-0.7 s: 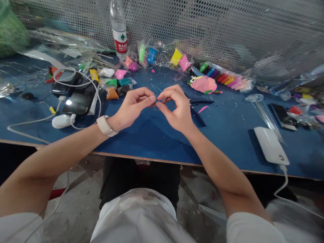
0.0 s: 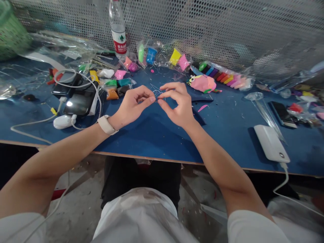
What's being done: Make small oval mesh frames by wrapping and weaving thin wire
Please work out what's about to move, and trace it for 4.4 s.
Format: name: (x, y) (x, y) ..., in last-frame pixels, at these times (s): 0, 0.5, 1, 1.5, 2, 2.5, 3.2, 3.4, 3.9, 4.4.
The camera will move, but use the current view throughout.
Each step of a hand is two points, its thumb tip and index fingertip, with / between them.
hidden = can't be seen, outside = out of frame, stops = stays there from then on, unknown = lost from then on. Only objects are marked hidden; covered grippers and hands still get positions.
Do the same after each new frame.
small oval wire mesh frame: (156, 99) (156, 99) (156, 103) (156, 101) (157, 88) (156, 101) (154, 111) stops
left hand: (161, 98)/(154, 102) (155, 101)/(155, 105) (154, 102)/(156, 106) (153, 103)/(155, 105) (152, 92)/(150, 95) (148, 98)/(151, 98) (151, 113)/(150, 114) (151, 116)/(151, 114) (150, 114)/(149, 115) (149, 116)/(148, 116)
right hand: (157, 100)/(157, 101) (154, 109)/(155, 108) (154, 109)/(155, 108) (157, 105)/(160, 111) (167, 90)/(165, 86) (158, 104)/(161, 103) (158, 108)/(157, 110) (158, 111)/(162, 106) (156, 113)/(159, 109) (156, 115)/(159, 114)

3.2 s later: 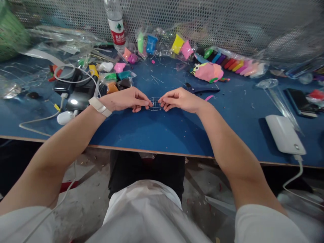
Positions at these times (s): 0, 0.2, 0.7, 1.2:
right hand: (159, 100)/(159, 103) (160, 103)/(164, 99) (158, 106)/(161, 102) (158, 108)/(161, 107)

